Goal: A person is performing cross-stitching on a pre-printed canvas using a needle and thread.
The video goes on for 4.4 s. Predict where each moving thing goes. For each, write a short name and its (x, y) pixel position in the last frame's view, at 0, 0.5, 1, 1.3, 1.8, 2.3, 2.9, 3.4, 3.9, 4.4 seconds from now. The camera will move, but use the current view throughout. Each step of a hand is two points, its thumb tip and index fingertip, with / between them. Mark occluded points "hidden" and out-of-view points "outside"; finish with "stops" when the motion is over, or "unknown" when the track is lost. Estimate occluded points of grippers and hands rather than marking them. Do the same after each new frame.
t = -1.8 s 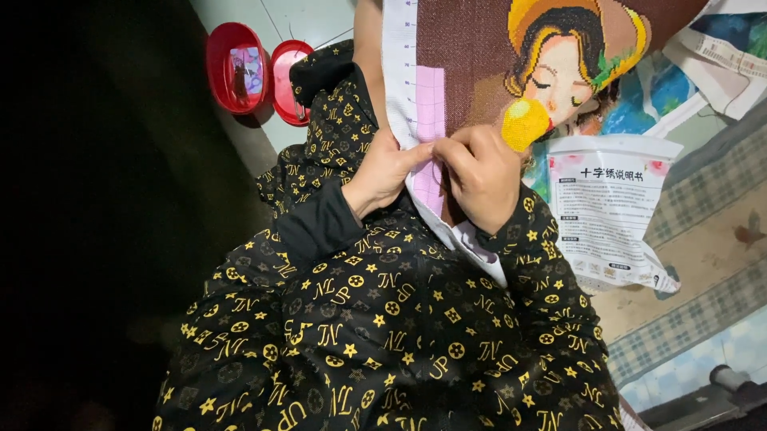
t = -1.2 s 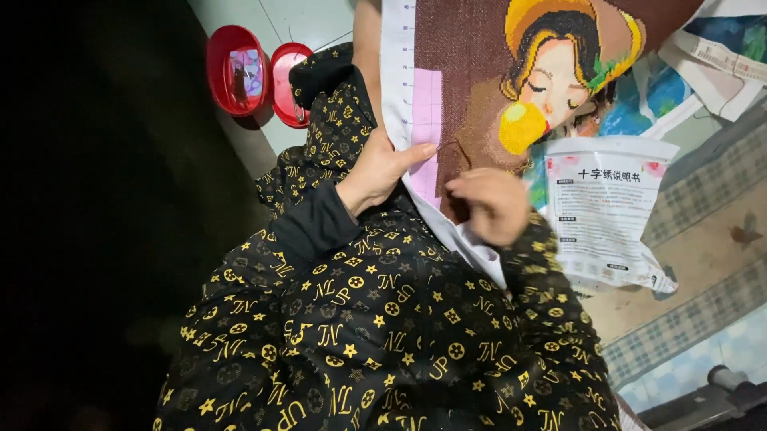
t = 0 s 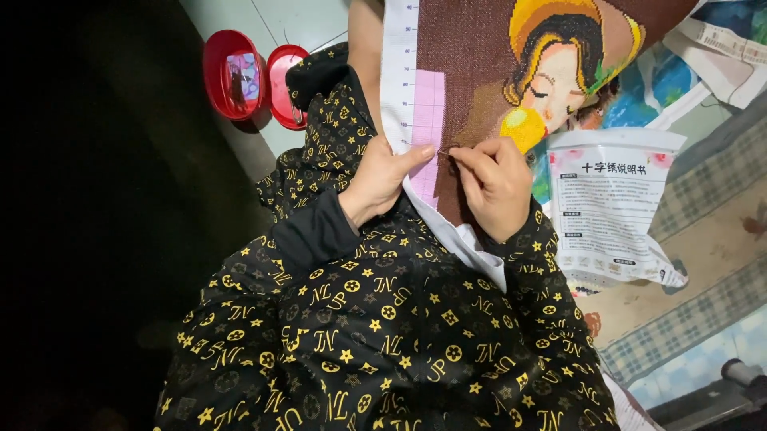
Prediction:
right hand: (462, 156)/(452, 150) (460, 162)/(450, 154) (460, 164)/(451, 157) (461, 154)/(450, 154) (459, 158)/(449, 155) (457, 156)/(449, 155) (453, 152)/(446, 153) (465, 151)/(452, 153) (466, 153)/(452, 156) (439, 157)/(434, 152)

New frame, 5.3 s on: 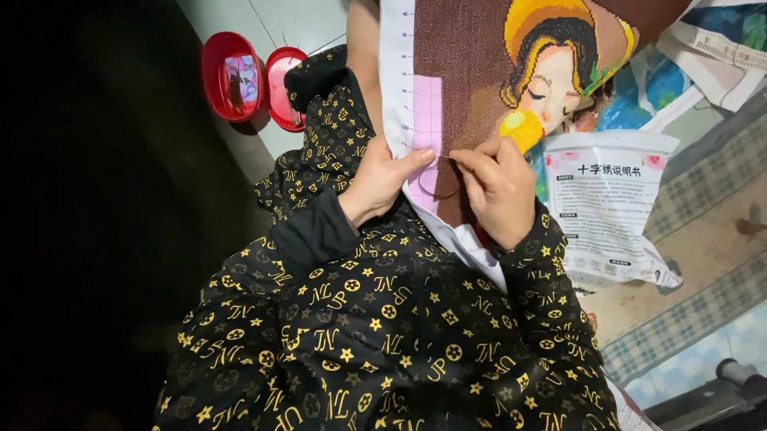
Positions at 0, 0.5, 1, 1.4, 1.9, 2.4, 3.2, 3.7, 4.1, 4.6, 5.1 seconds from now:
right hand: (461, 159)/(451, 154) (463, 163)/(452, 158) (457, 154)/(453, 156) (465, 153)/(453, 156) (461, 156)/(453, 157) (453, 156)/(443, 160) (460, 157)/(450, 151) (458, 161)/(448, 154) (462, 152)/(450, 153) (463, 154)/(452, 154) (446, 153)/(436, 153)

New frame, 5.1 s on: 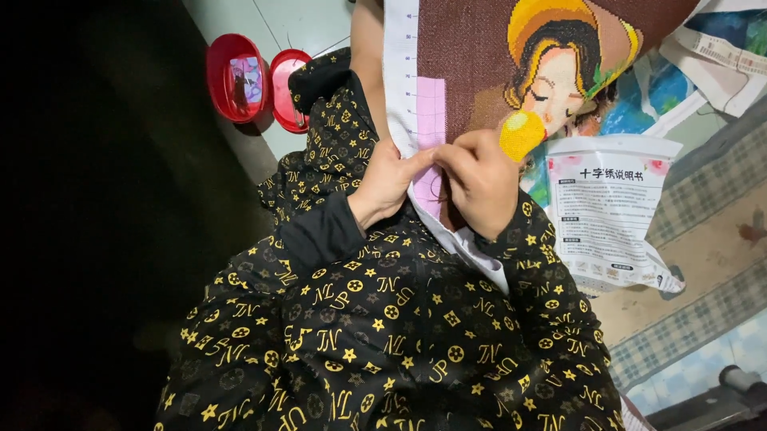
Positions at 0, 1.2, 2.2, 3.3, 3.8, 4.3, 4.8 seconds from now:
needle with brown thread: (436, 154) (443, 150) (445, 151) (441, 190) (442, 199) (566, 257) (479, 165)
left hand: (442, 155)/(436, 135) (438, 152)/(431, 129) (442, 151)/(436, 127) (443, 161)/(437, 142) (425, 115)/(429, 110) (433, 161)/(439, 136) (444, 158)/(439, 139)
right hand: (447, 153)/(438, 153) (458, 161)/(449, 154) (468, 152)/(451, 149) (443, 213)/(436, 209) (460, 196)/(461, 194) (599, 275)/(598, 273) (495, 166)/(485, 160)

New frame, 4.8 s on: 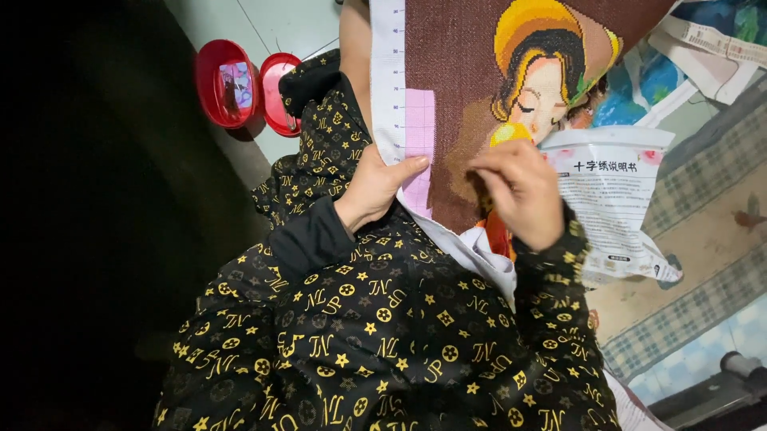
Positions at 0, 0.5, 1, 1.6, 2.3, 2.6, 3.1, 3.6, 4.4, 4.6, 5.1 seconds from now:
needle with brown thread: (466, 168) (436, 163) (436, 163) (436, 165) (426, 162) (457, 160) (444, 164) (433, 159) (436, 162) (435, 163) (423, 161)
right hand: (482, 168)/(472, 163) (454, 170)/(441, 162) (449, 162)/(442, 161) (456, 161)/(443, 163) (437, 163)/(425, 161) (519, 148)/(506, 157) (455, 166)/(447, 162) (454, 167)/(439, 161) (458, 159)/(444, 160) (457, 159)/(443, 160) (434, 163)/(426, 157)

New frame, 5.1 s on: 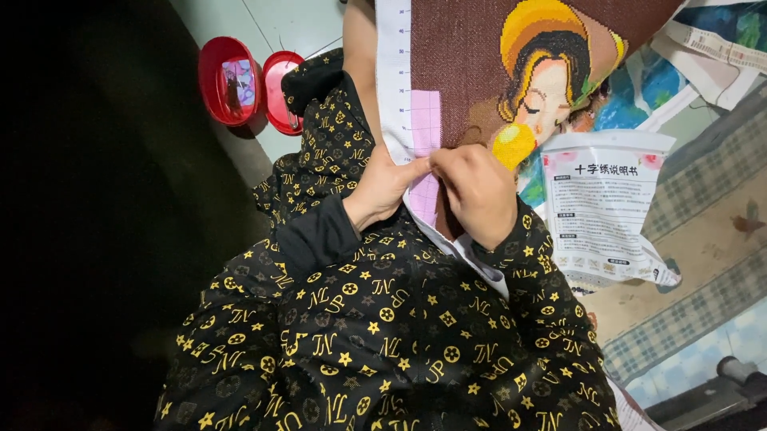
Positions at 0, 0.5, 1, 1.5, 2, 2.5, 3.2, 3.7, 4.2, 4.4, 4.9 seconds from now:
needle with brown thread: (430, 160) (557, 134) (440, 156) (440, 158) (442, 158) (441, 159) (462, 164) (456, 165) (442, 156) stops
right hand: (441, 163)/(433, 157) (573, 165)/(572, 169) (460, 164)/(447, 155) (459, 169)/(448, 160) (465, 158)/(449, 157) (461, 160)/(448, 159) (505, 174)/(486, 168) (471, 166)/(462, 163) (460, 164)/(448, 156) stops

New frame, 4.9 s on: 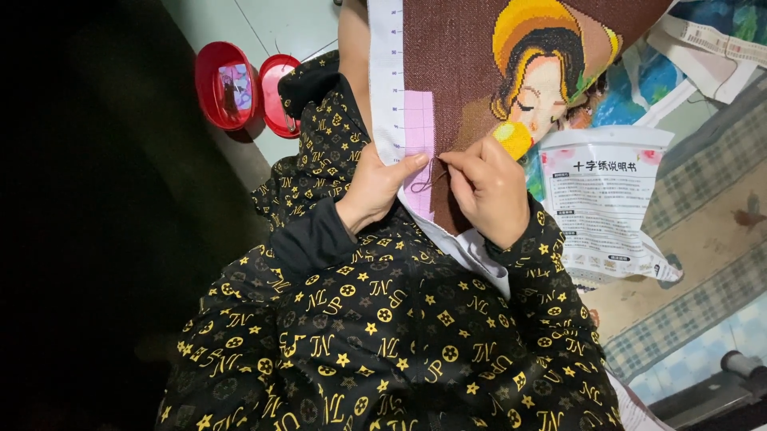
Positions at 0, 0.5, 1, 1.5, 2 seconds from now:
needle with brown thread: (436, 157) (437, 156) (436, 157) (430, 154) (553, 178)
right hand: (454, 163)/(441, 157) (451, 160)/(442, 156) (455, 156)/(444, 155) (439, 158)/(430, 153) (601, 221)/(617, 218)

